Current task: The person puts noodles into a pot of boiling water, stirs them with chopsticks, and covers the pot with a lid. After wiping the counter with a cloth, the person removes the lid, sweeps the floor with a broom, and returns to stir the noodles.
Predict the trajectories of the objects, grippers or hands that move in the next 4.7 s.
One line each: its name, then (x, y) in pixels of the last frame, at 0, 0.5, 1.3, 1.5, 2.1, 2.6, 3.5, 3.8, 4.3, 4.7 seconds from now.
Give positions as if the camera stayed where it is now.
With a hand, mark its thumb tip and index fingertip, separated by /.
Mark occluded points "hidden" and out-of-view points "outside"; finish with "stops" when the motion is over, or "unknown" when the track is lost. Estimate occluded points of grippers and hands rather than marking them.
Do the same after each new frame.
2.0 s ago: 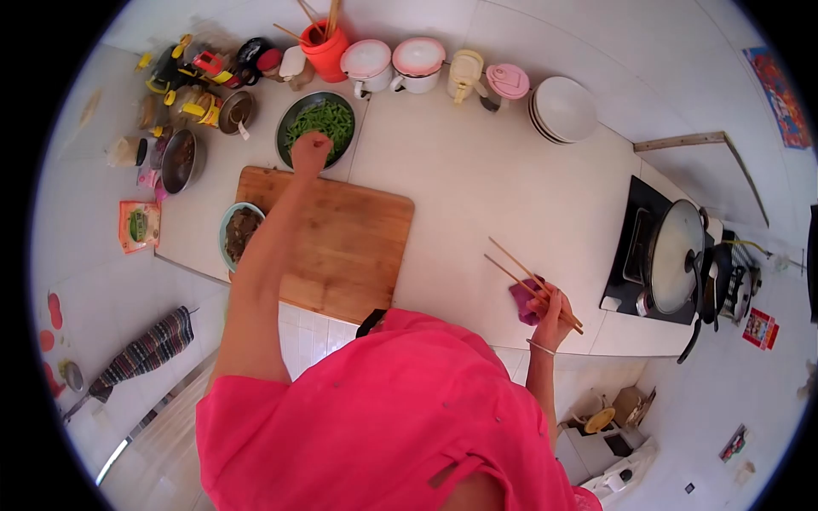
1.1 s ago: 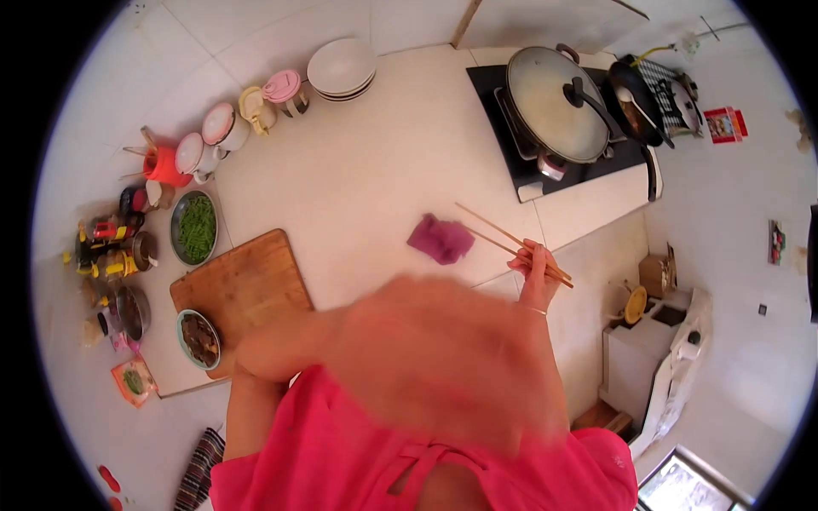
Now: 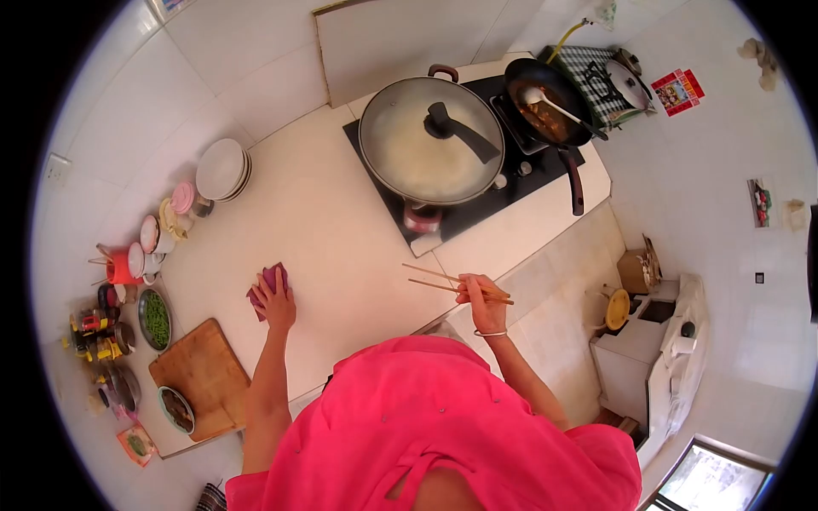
pair of wooden chopsticks: (459, 285) (458, 276) (500, 254) (509, 250) (510, 245) (508, 245) (507, 246) (507, 245) (518, 239) (572, 178)
purple cloth: (268, 290) (299, 298) (348, 291) (348, 291) (348, 291) (348, 290) (349, 291) (351, 290) stops
left hand: (289, 291)/(278, 269) (321, 300)/(311, 278) (363, 302)/(359, 275) (363, 301)/(360, 275) unknown
right hand: (469, 280)/(462, 279) (473, 265)/(461, 269) (509, 240)/(499, 246) (521, 236)/(511, 240) (524, 231)/(517, 234) (530, 230)/(515, 235) (528, 230)/(516, 235) (526, 229)/(515, 234) (545, 221)/(531, 228) (607, 172)/(585, 172)

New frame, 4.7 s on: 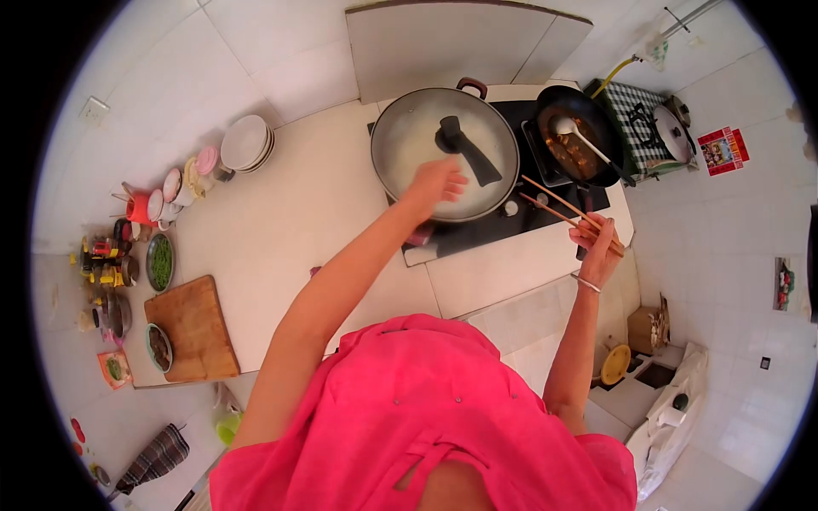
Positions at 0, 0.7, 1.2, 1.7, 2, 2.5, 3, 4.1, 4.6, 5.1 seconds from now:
pair of wooden chopsticks: (573, 218) (560, 151) (504, 181) (467, 163) (481, 135) (488, 159) (468, 140) (487, 144) (502, 162) (526, 143)
glass pot lid with black handle: (445, 153) (430, 125) (313, 146) (302, 172) (302, 175) (308, 185) (306, 193) (321, 186) (337, 177) (370, 159)
white noodles: (435, 156) (435, 156) (442, 164) (436, 161) (434, 159) (433, 158) (437, 160) (440, 158) (445, 159) (456, 160)
left hand: (452, 158)/(457, 171) (434, 120)/(436, 134) (300, 146)/(312, 150) (281, 173)/(288, 189) (281, 177)/(287, 194) (286, 186)/(293, 203) (285, 197)/(292, 214) (302, 189)/(306, 207) (319, 178)/(323, 196) (363, 156)/(370, 168)
right hand: (612, 219)/(589, 214) (582, 151)/(570, 151) (518, 168)/(507, 174) (490, 148)/(477, 154) (493, 130)/(487, 133) (491, 134)/(489, 147) (483, 122)/(473, 131) (496, 128)/(495, 138) (506, 139)/(508, 146) (535, 136)/(533, 137)

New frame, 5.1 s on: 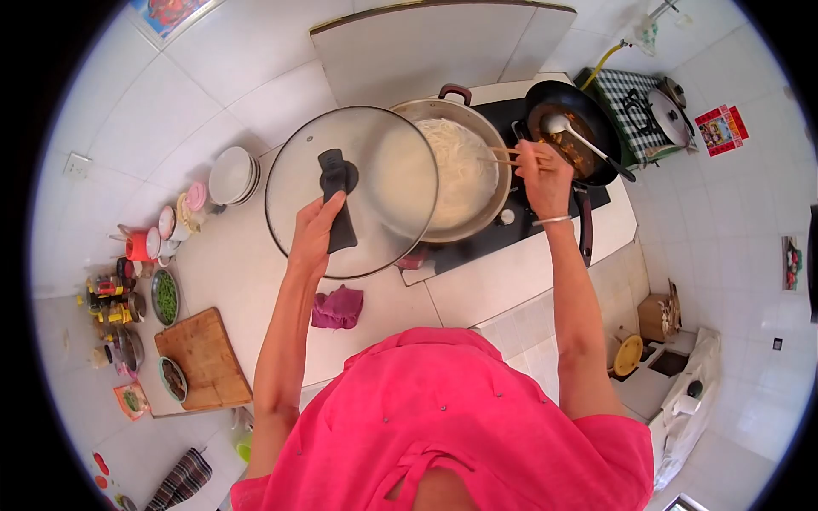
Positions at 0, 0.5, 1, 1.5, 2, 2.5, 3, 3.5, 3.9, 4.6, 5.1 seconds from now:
pair of wooden chopsticks: (514, 157) (585, 203) (585, 223) (573, 234) (557, 256) (522, 284) (516, 297) (510, 302) (508, 303) (502, 301) hidden
glass pot lid with black handle: (351, 192) (416, 171) (436, 169) (435, 170) stops
left hand: (340, 194)/(350, 204) (426, 166)/(429, 180) (451, 167)/(450, 180) (445, 162)/(446, 183) (350, 288)/(340, 284) (349, 316)/(349, 297) stops
right hand: (523, 148)/(521, 149) (631, 214)/(613, 208) (634, 240)/(614, 232) (627, 248)/(605, 241) (619, 263)/(596, 259) (590, 277)/(565, 280) (580, 290)/(556, 293) (571, 290)/(547, 293) (565, 290)/(542, 294) (560, 288)/(537, 292) unknown

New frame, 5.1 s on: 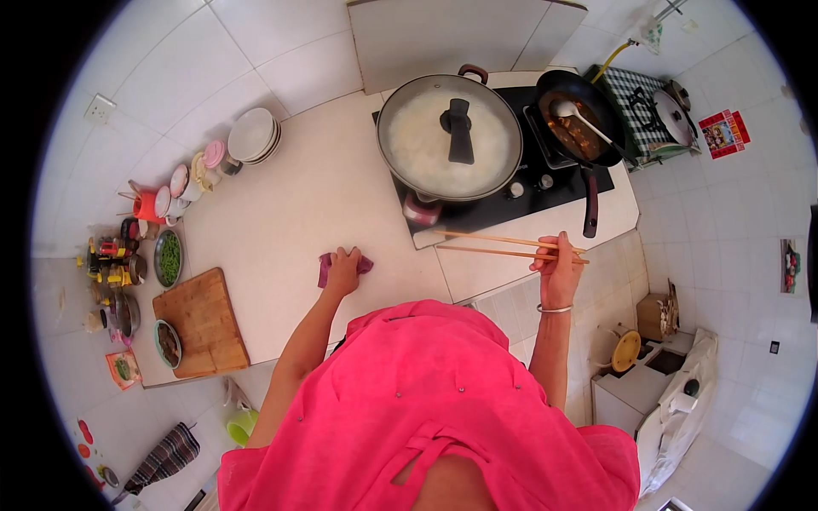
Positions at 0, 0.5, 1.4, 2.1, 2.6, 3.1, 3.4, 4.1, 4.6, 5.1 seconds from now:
pair of wooden chopsticks: hidden hidden hidden hidden (517, 243) (520, 247) (532, 227) (545, 222) stops

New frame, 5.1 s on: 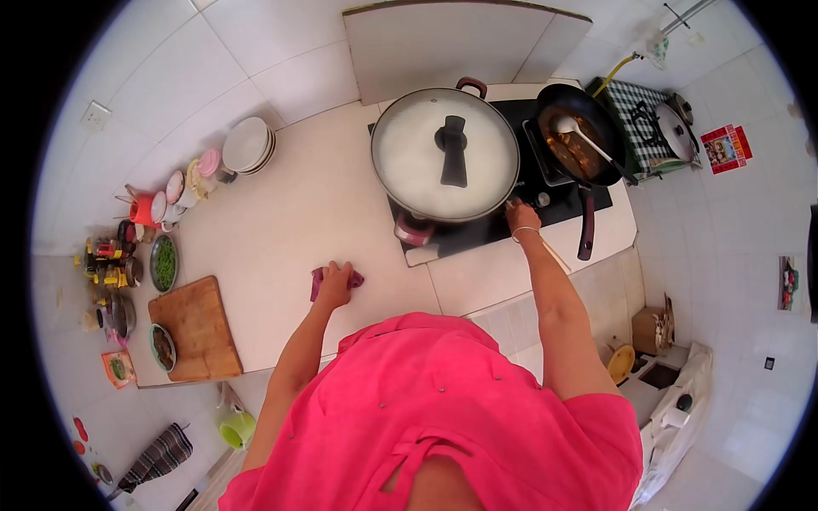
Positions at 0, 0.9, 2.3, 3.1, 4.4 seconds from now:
pair of wooden chopsticks: (542, 241) (522, 216) (543, 226) (544, 230) (546, 233)
left hand: (344, 289)/(349, 275) (345, 291)/(348, 274) (345, 289)/(349, 274) (343, 289)/(349, 274) (429, 166)/(416, 182)

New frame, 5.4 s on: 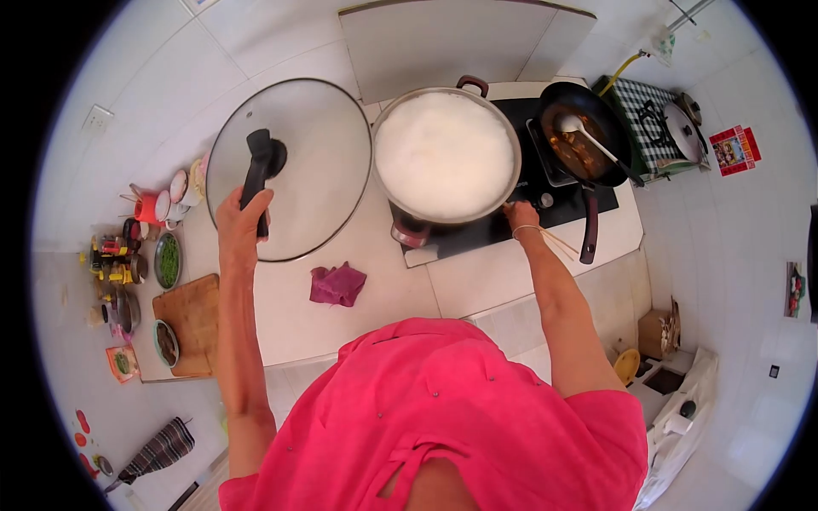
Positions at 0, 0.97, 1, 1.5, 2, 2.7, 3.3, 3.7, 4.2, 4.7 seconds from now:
pair of wooden chopsticks: (547, 236) (516, 218) (516, 219) (542, 231) (543, 224) stops
glass pot lid with black handle: (289, 170) (291, 316) (291, 324) (302, 409) (342, 424) (356, 414) (356, 409) stops
left hand: (270, 190)/(264, 202) (274, 374)/(272, 373) (276, 382)/(273, 380) (307, 462)/(304, 459) (349, 462)/(348, 461) (364, 452)/(362, 451) (361, 446)/(361, 445) (359, 446)/(358, 445) stops

